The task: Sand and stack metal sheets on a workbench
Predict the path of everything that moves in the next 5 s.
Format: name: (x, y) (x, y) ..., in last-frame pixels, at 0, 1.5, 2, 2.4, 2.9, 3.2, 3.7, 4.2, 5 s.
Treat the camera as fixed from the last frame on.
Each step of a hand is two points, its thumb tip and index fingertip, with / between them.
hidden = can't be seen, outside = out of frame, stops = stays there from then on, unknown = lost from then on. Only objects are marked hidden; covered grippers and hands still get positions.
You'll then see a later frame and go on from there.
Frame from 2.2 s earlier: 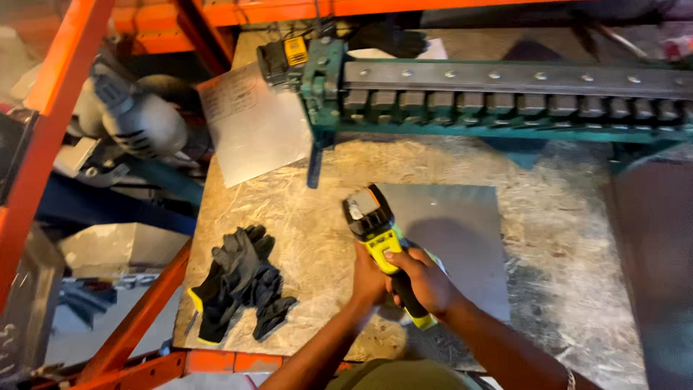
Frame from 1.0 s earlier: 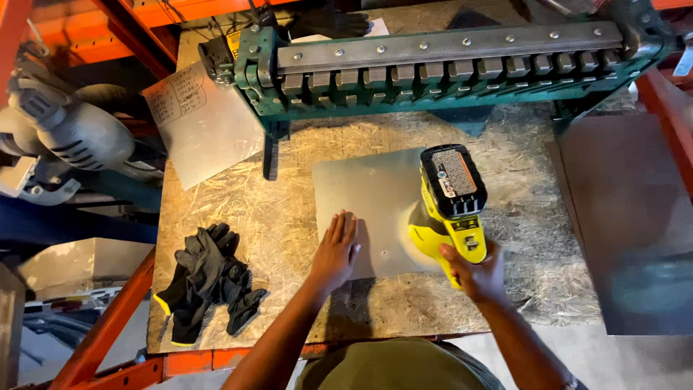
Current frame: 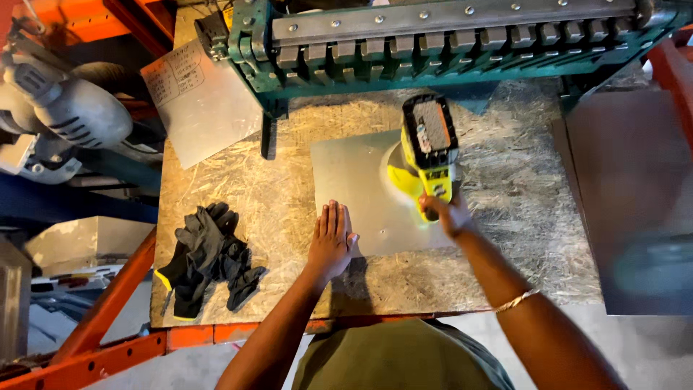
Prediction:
yellow-green cordless orbital sander: (424, 159) (443, 222) (426, 188) (420, 173) (415, 134) (420, 133) (429, 137) (426, 135) (425, 155)
right hand: (420, 199)/(434, 196) (432, 271)/(440, 268) (415, 230)/(421, 232) (406, 215)/(414, 216) (401, 175)/(411, 186) (406, 172)/(417, 183) (413, 176)/(423, 189) (409, 169)/(423, 178) (410, 196)/(420, 206)

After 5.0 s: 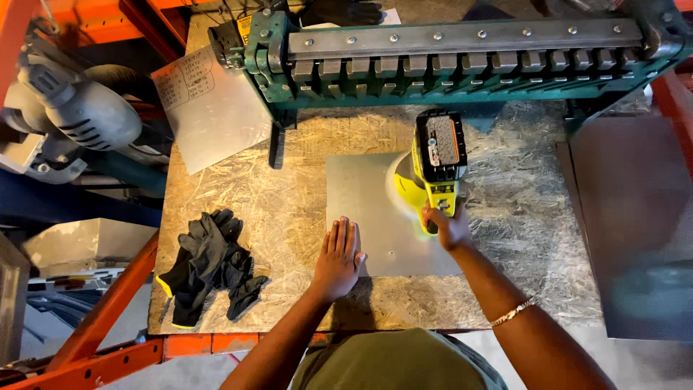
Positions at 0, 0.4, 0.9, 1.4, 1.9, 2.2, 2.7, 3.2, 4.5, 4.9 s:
yellow-green cordless orbital sander: (434, 171) (438, 197) (447, 232) (447, 221) (433, 170) (432, 157) (437, 169) (404, 194) (352, 177) (346, 159)
left hand: (363, 253)/(354, 224) (364, 253)/(353, 225) (366, 253)/(353, 224) (365, 254)/(354, 224) (367, 256)/(354, 224) (365, 261)/(355, 227) (364, 260)/(356, 231) (363, 262)/(355, 244) (374, 293)/(357, 259) (368, 294)/(356, 261)
right hand: (418, 212)/(428, 222) (428, 236)/(434, 243) (437, 282)/(441, 279) (437, 266)/(446, 261) (417, 206)/(430, 211) (416, 193)/(424, 205) (423, 207)/(431, 219) (403, 236)/(419, 227) (352, 221)/(358, 223) (344, 200)/(350, 204)

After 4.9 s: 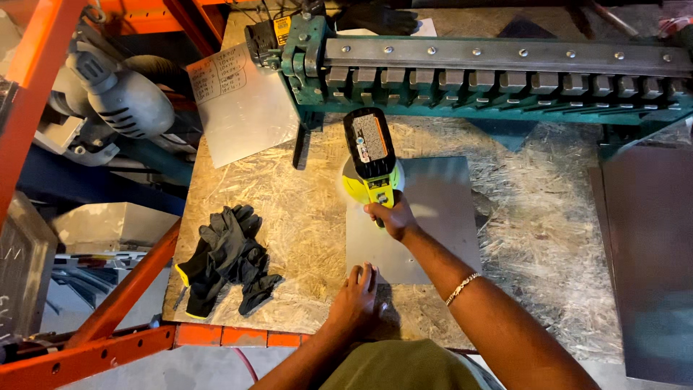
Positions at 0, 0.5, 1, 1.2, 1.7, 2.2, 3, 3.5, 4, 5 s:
yellow-green cordless orbital sander: (371, 167) (363, 170) (392, 200) (415, 208) (458, 204) (430, 206) (368, 200) (387, 199) (400, 215) (362, 220)
left hand: (380, 303)/(371, 268) (379, 305)/(373, 268) (387, 302)/(374, 268) (386, 306)/(374, 269) (386, 303)/(373, 269) (387, 310)/(375, 268) (392, 234)/(368, 220) (376, 233)/(370, 234) (388, 250)/(382, 255) (352, 252)/(345, 262)
right hand: (365, 207)/(371, 211) (362, 209)/(368, 213) (394, 247)/(400, 244) (416, 251)/(422, 238) (455, 247)/(457, 251) (426, 249)/(430, 247) (352, 251)/(362, 245) (443, 252)/(451, 217) (456, 253)/(450, 213) (458, 253)/(451, 216)

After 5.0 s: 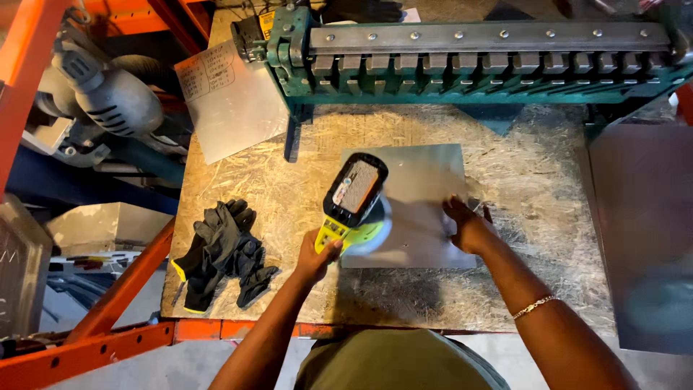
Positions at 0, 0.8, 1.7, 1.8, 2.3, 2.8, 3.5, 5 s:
yellow-green cordless orbital sander: (354, 208) (366, 228) (366, 204) (362, 193) (354, 142) (364, 146) (350, 198) (382, 186)
left hand: (345, 240)/(338, 250) (357, 266)/(348, 277) (364, 241)/(353, 254) (359, 230)/(352, 240) (356, 170)/(355, 185) (362, 175)/(359, 188) (342, 232)/(338, 240) (379, 221)/(373, 231)

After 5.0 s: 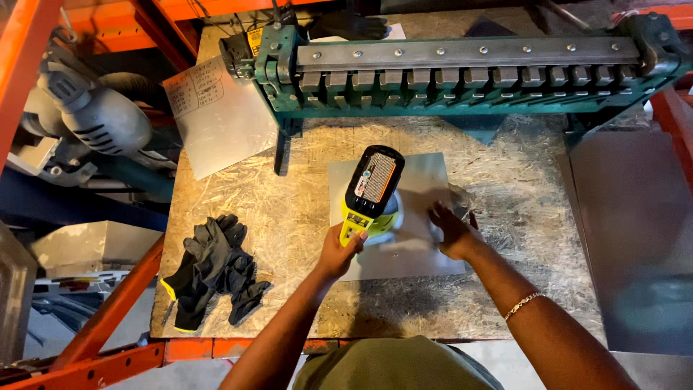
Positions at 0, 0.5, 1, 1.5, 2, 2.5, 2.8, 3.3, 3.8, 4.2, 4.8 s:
yellow-green cordless orbital sander: (371, 198) (378, 193) (343, 181) (343, 158) (345, 188) (391, 198) (378, 193) (346, 202) (382, 204) (350, 206) (364, 229)
left hand: (370, 234)/(364, 244) (374, 227)/(368, 234) (342, 211)/(338, 222) (347, 185)/(345, 201) (340, 220)/(336, 232) (385, 232)/(379, 239) (372, 227)/(367, 234) (343, 235)/(338, 246) (378, 240)/(371, 249) (348, 240)/(343, 250) (361, 268)/(353, 276)

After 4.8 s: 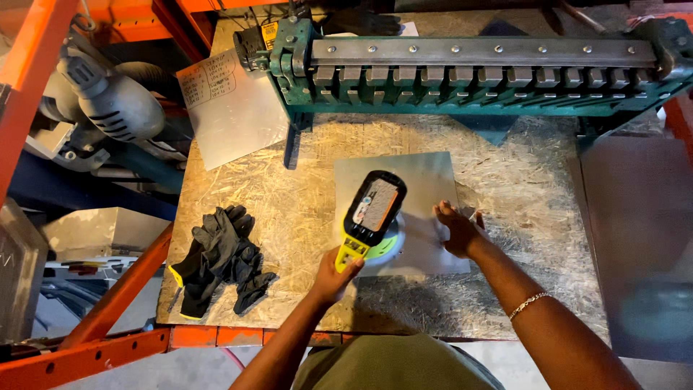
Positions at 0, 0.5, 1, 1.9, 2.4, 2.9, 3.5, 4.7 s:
yellow-green cordless orbital sander: (371, 222) (364, 207) (358, 244) (360, 207) (395, 189) (431, 182) (448, 180) (446, 161)
left hand: (367, 261)/(359, 269) (359, 241)/(351, 252) (347, 288)/(342, 290) (357, 242)/(348, 254) (394, 224)/(388, 234) (439, 219)/(429, 222) (359, 272)/(355, 248) (364, 270)/(358, 249)
right hand: (442, 245)/(434, 206) (442, 242)/(433, 206) (446, 245)/(435, 207) (441, 242)/(433, 206) (449, 245)/(443, 205) (433, 201)/(429, 208) (439, 194)/(434, 219) (437, 173)/(437, 192)

